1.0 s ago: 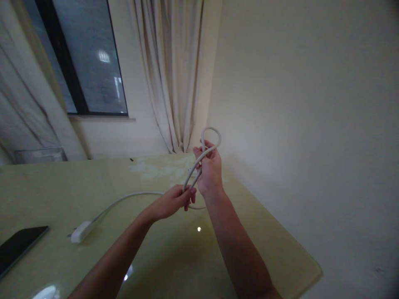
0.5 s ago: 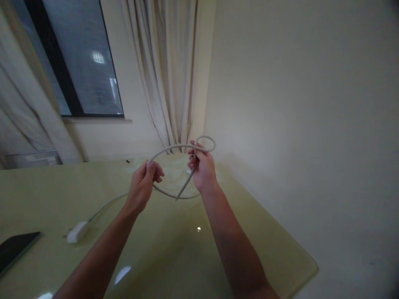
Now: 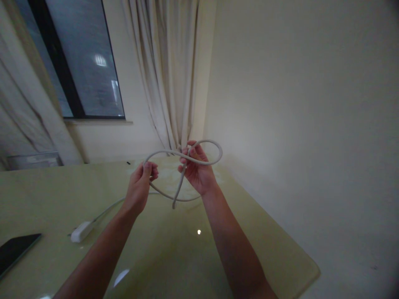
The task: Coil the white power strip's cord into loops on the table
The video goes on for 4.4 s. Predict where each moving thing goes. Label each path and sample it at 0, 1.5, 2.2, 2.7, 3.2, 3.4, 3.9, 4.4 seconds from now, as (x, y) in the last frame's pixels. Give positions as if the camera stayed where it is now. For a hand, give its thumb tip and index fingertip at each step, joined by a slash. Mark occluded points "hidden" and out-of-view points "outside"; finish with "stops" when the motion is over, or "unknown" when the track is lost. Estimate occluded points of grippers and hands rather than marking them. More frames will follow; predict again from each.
white power strip with cord: (180, 184) (150, 192) (148, 195) (139, 176) (182, 190) (201, 193) (198, 183) (183, 185)
left hand: (151, 161)/(156, 166) (144, 156)/(149, 162) (151, 158)/(151, 162) (123, 148)/(123, 141) unknown
right hand: (189, 147)/(188, 143) (147, 175)/(145, 171) (154, 167)/(156, 167) (134, 192)/(136, 184) (183, 144)/(182, 156) (216, 129)/(215, 142) (236, 121)/(235, 134) (214, 166)/(213, 170)

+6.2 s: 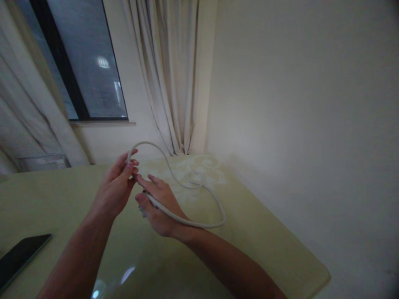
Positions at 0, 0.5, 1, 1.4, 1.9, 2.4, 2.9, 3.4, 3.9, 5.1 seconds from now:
white power strip with cord: (181, 184) (160, 188) (167, 188) (180, 196) (173, 188) (165, 190) (170, 190) (166, 194) (170, 189) (168, 188)
right hand: (130, 197)/(134, 177) (144, 206)/(150, 214) (201, 169)/(205, 168) (199, 170)/(200, 171) (196, 170)/(196, 173) (187, 183)/(188, 183) (181, 195)/(184, 192) (166, 183)/(167, 211) (209, 157)/(202, 175) (210, 178)/(211, 178)

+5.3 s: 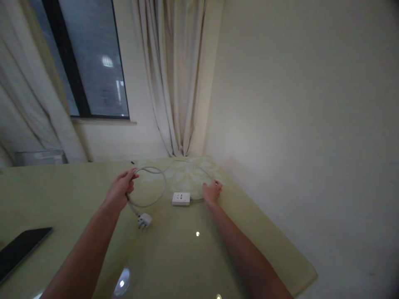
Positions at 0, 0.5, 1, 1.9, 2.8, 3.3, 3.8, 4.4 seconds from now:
white power strip with cord: (165, 183) (177, 186) (178, 190) (178, 190) (179, 176) (171, 176) (167, 172) (168, 173)
left hand: (137, 171)/(137, 171) (139, 160)/(150, 156) (148, 161)/(151, 158) (141, 151)/(152, 162) (160, 166)/(167, 174) (119, 151)/(134, 169) (118, 150)/(139, 158) (131, 152)/(125, 175)
right hand: (206, 184)/(210, 178) (163, 166)/(167, 175) (174, 155)/(177, 163) (178, 155)/(172, 161) (200, 147)/(192, 151) (173, 154)/(167, 158) unknown

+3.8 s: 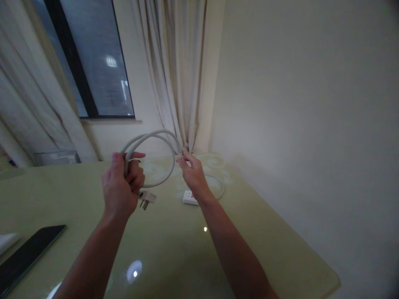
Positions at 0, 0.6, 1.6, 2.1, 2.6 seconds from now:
white power strip with cord: (172, 170) (173, 171) (173, 182) (173, 183) (169, 169)
left hand: (120, 149)/(142, 157) (133, 150)/(129, 175) (119, 171)/(141, 195) (126, 175)/(148, 193) (127, 197)/(152, 209)

